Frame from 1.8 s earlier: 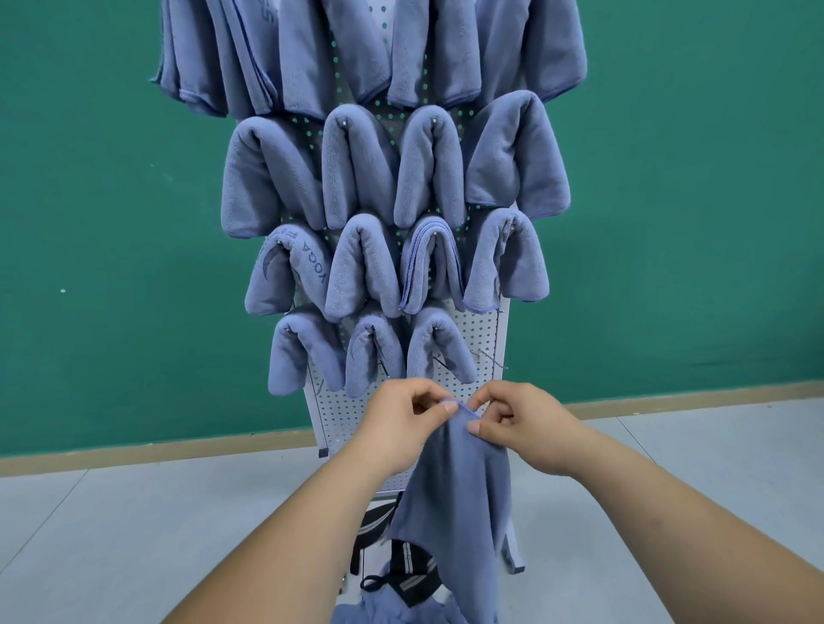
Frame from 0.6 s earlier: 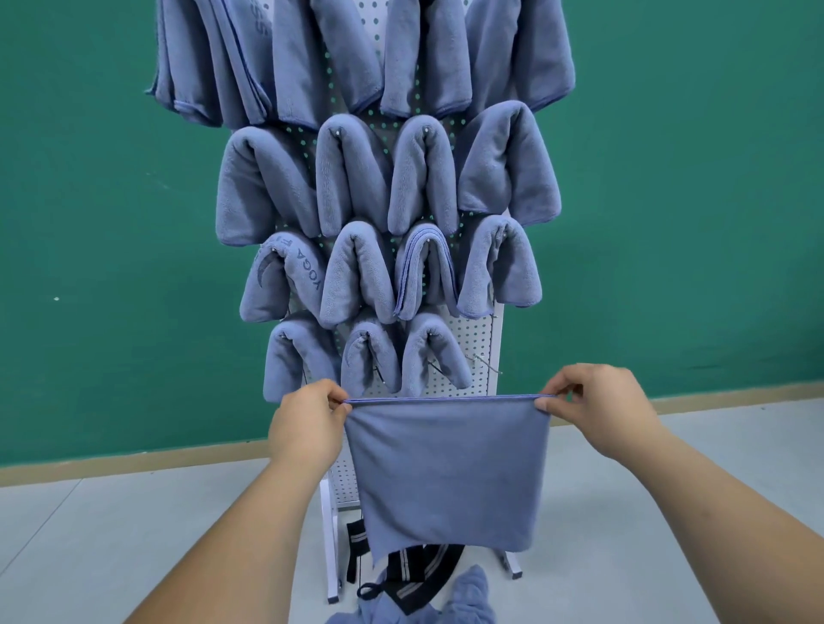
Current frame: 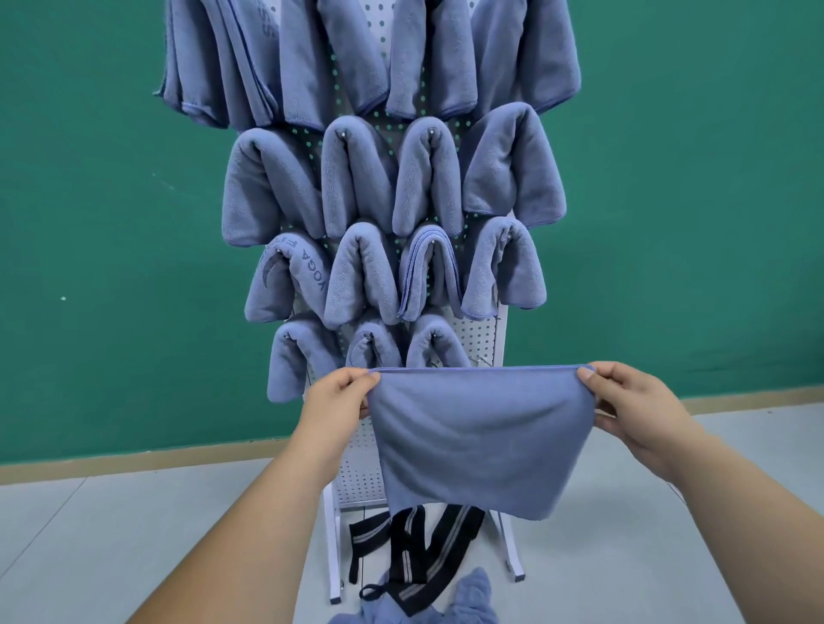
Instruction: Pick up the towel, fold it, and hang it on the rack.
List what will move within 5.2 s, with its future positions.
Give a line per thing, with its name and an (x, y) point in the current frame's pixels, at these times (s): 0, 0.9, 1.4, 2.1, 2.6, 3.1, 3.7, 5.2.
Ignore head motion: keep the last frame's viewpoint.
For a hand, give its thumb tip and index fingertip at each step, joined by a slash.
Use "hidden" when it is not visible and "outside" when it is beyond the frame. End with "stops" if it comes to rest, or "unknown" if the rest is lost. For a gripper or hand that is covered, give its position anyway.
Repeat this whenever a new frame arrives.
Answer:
blue towel: (476, 437) (477, 491) (486, 497) (471, 481) (462, 488) (465, 501) (447, 442) (475, 425)
left hand: (374, 377)/(380, 385) (462, 414)/(468, 419) (433, 424)/(452, 417) (425, 418)/(422, 413) (416, 414)/(422, 387) (459, 400)/(464, 400) (369, 362)/(375, 355) (390, 405)/(386, 413)
right hand: (581, 375)/(573, 383) (470, 413)/(475, 413) (472, 425)/(479, 420) (512, 423)/(513, 424) (501, 423)/(506, 420) (479, 473)/(479, 444) (533, 483)/(549, 477) (559, 409)/(552, 400)

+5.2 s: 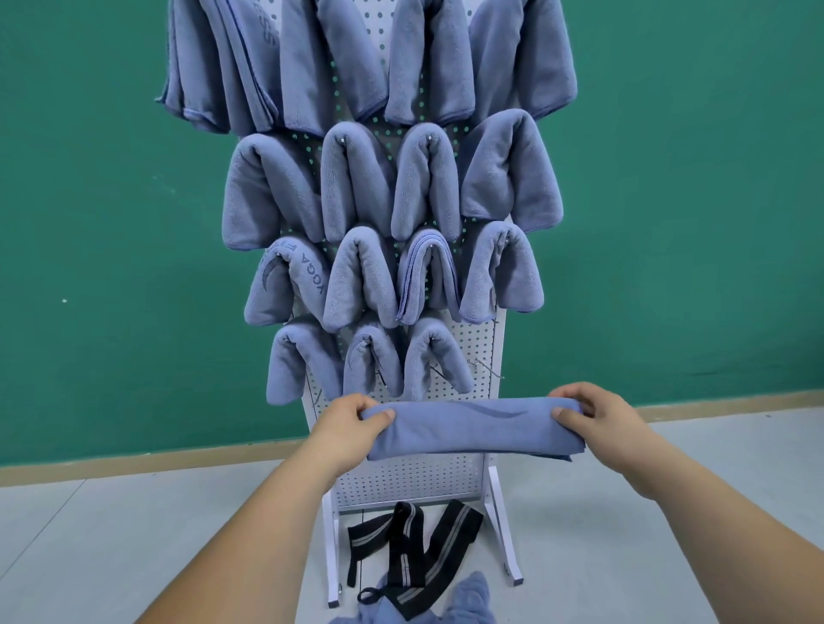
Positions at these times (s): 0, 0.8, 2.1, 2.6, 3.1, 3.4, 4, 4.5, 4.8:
blue towel: (472, 428) (478, 436) (508, 316) (491, 330) (494, 345) stops
left hand: (388, 408)/(384, 417) (410, 424)/(402, 421) (486, 318)/(480, 289) (476, 331)/(482, 326) (482, 408)/(471, 376) (448, 522)/(440, 479) outside/(390, 589) outside outside
right hand: (556, 413)/(549, 404) (535, 421)/(544, 418) (529, 316)/(525, 303) (510, 333)/(506, 326) (510, 390)/(525, 352) (493, 461)/(493, 422) outside/(446, 618) outside outside

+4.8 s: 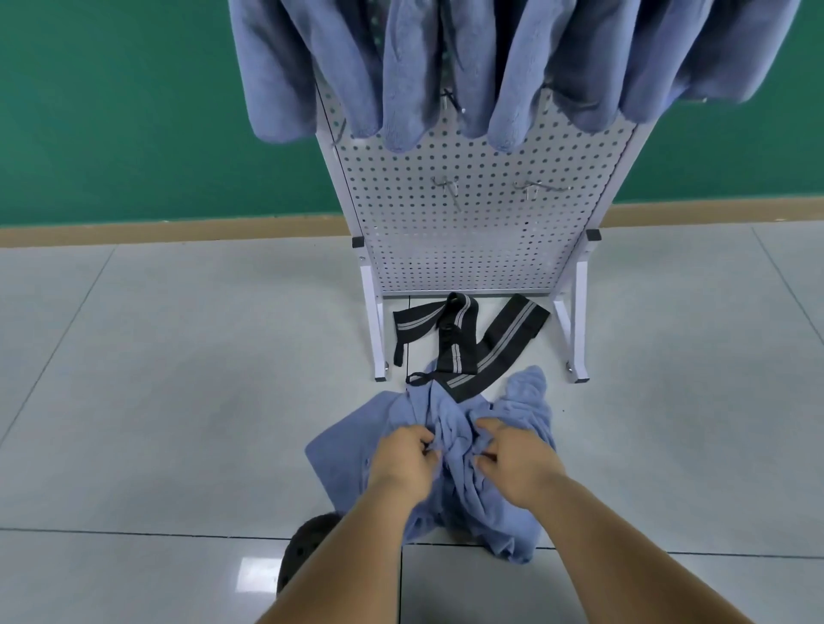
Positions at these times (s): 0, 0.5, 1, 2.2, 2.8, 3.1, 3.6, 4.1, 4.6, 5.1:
blue towel: (440, 437) (433, 444) (453, 394) (560, 342) (547, 342) (540, 314) (595, 320) (535, 317) (529, 250) (594, 339)
left hand: (434, 445)/(434, 449) (440, 403)/(441, 402) (483, 258)/(457, 241) (611, 181)/(618, 168) (589, 175)/(589, 171) (515, 98)/(509, 113) (543, 170)/(556, 111) (573, 154)/(569, 169) (341, 120)/(342, 142) (418, 179)/(419, 160)
right hand: (479, 454)/(472, 427) (461, 461)/(460, 407) (505, 291)/(510, 316) (664, 181)/(654, 188) (629, 175)/(638, 185) (675, 181)/(688, 203) (670, 181)/(687, 208) (727, 201)/(694, 206) outside/(823, 217) (817, 153)/(784, 153)

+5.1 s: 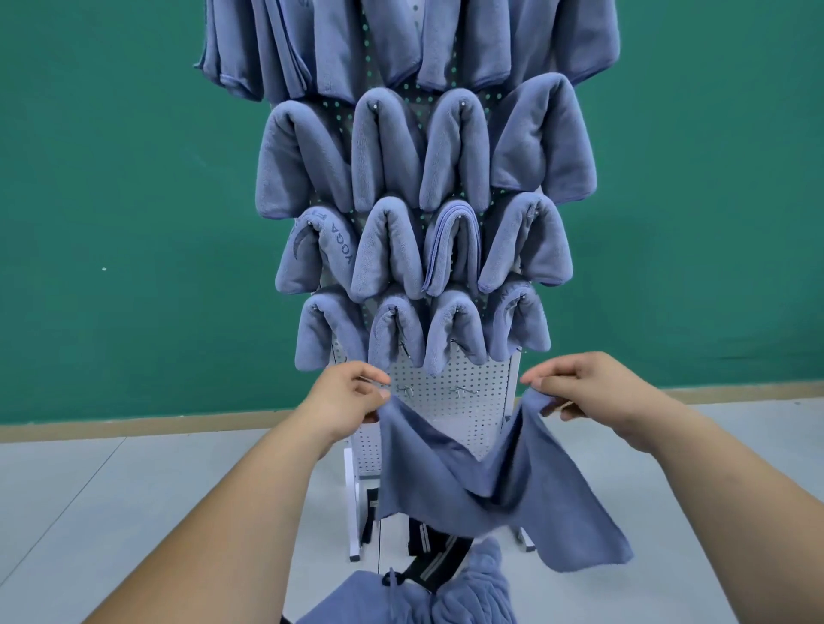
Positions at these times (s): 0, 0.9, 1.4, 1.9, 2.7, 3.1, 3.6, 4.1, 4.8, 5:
blue towel: (496, 486) (465, 488) (462, 484) (456, 438) (465, 448) (462, 418) (475, 471) (460, 466) (447, 453) (445, 435)
left hand: (384, 394)/(385, 386) (466, 391)/(460, 375) (431, 386)/(433, 373) (355, 364)/(363, 352) (354, 371)/(357, 369) (359, 360)/(361, 365) (410, 379)/(410, 385) (443, 394)/(455, 395) (424, 388)/(420, 381) (401, 380)/(395, 367)
right hand: (536, 386)/(525, 386) (463, 393)/(480, 387) (492, 425)/(503, 409) (537, 399)/(544, 395) (552, 379)/(567, 380) (558, 367)/(568, 371) (516, 369)/(521, 378) (458, 399)/(457, 396) (508, 391)/(508, 393) (491, 391)/(494, 391)

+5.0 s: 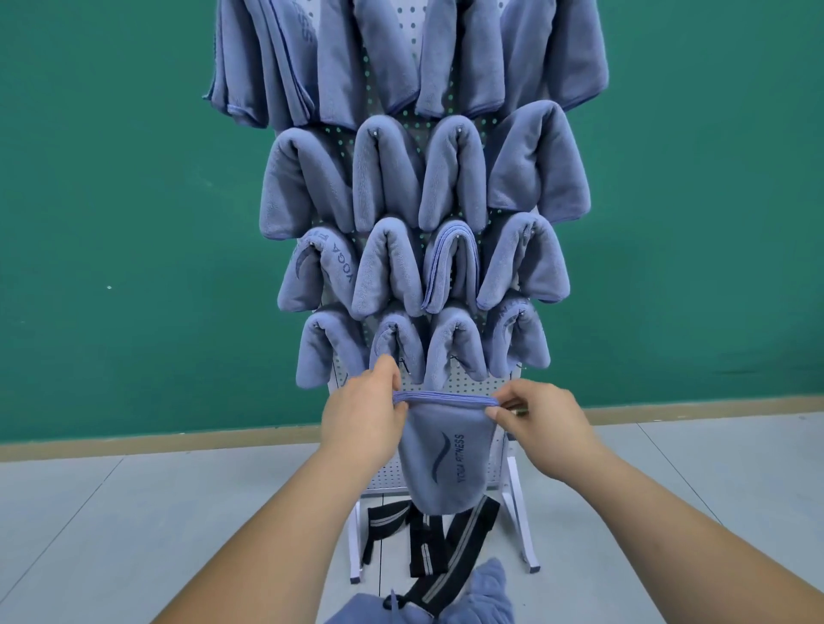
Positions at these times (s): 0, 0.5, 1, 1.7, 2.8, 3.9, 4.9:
blue towel: (445, 453) (471, 505) (458, 448) (453, 400) (462, 427) (457, 445) (361, 443)
left hand: (401, 398)/(395, 385) (451, 397)/(453, 395) (397, 364)/(404, 357) (344, 349)/(351, 361) (384, 423)/(389, 394) (382, 425)/(376, 425) (347, 440)/(340, 419)
right hand: (491, 409)/(494, 408) (463, 458)/(457, 425) (500, 486)/(524, 463) (544, 392)/(535, 391) (540, 432)/(529, 399) (516, 430)/(537, 427) (361, 433)/(367, 420)

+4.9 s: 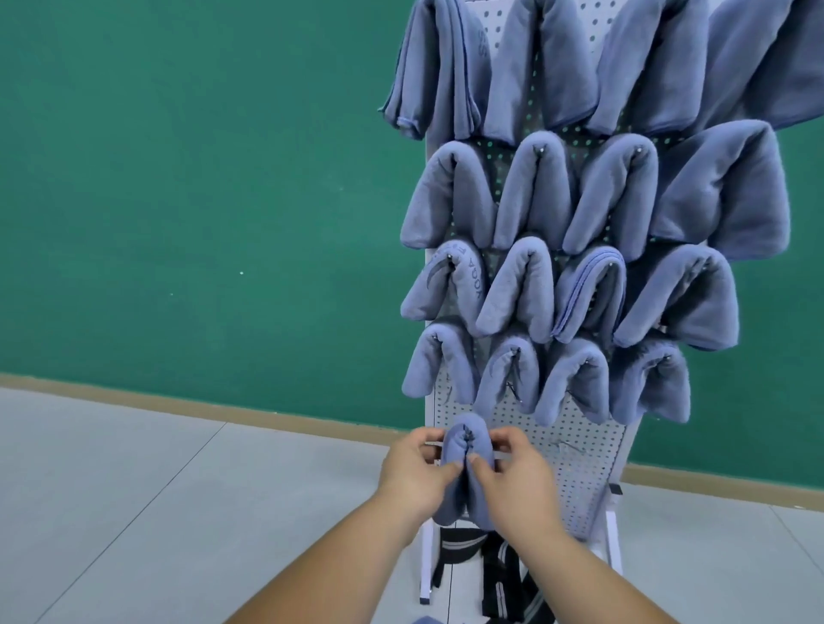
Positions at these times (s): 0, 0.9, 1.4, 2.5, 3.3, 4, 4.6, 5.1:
blue towel: (466, 466) (446, 406) stops
blue towel: hidden hidden hidden outside outside outside (593, 609) (555, 563)
left hand: (458, 461)/(451, 438) (428, 404)/(432, 393) (442, 417)/(442, 416) outside outside (532, 550)/(541, 528) (582, 446)/(569, 446) (532, 412)/(519, 418)
right hand: (473, 457)/(482, 445) (460, 409)/(465, 392) (452, 422)/(462, 395) outside outside (534, 575)/(539, 577) (581, 481)/(610, 476) (578, 493)/(582, 495)

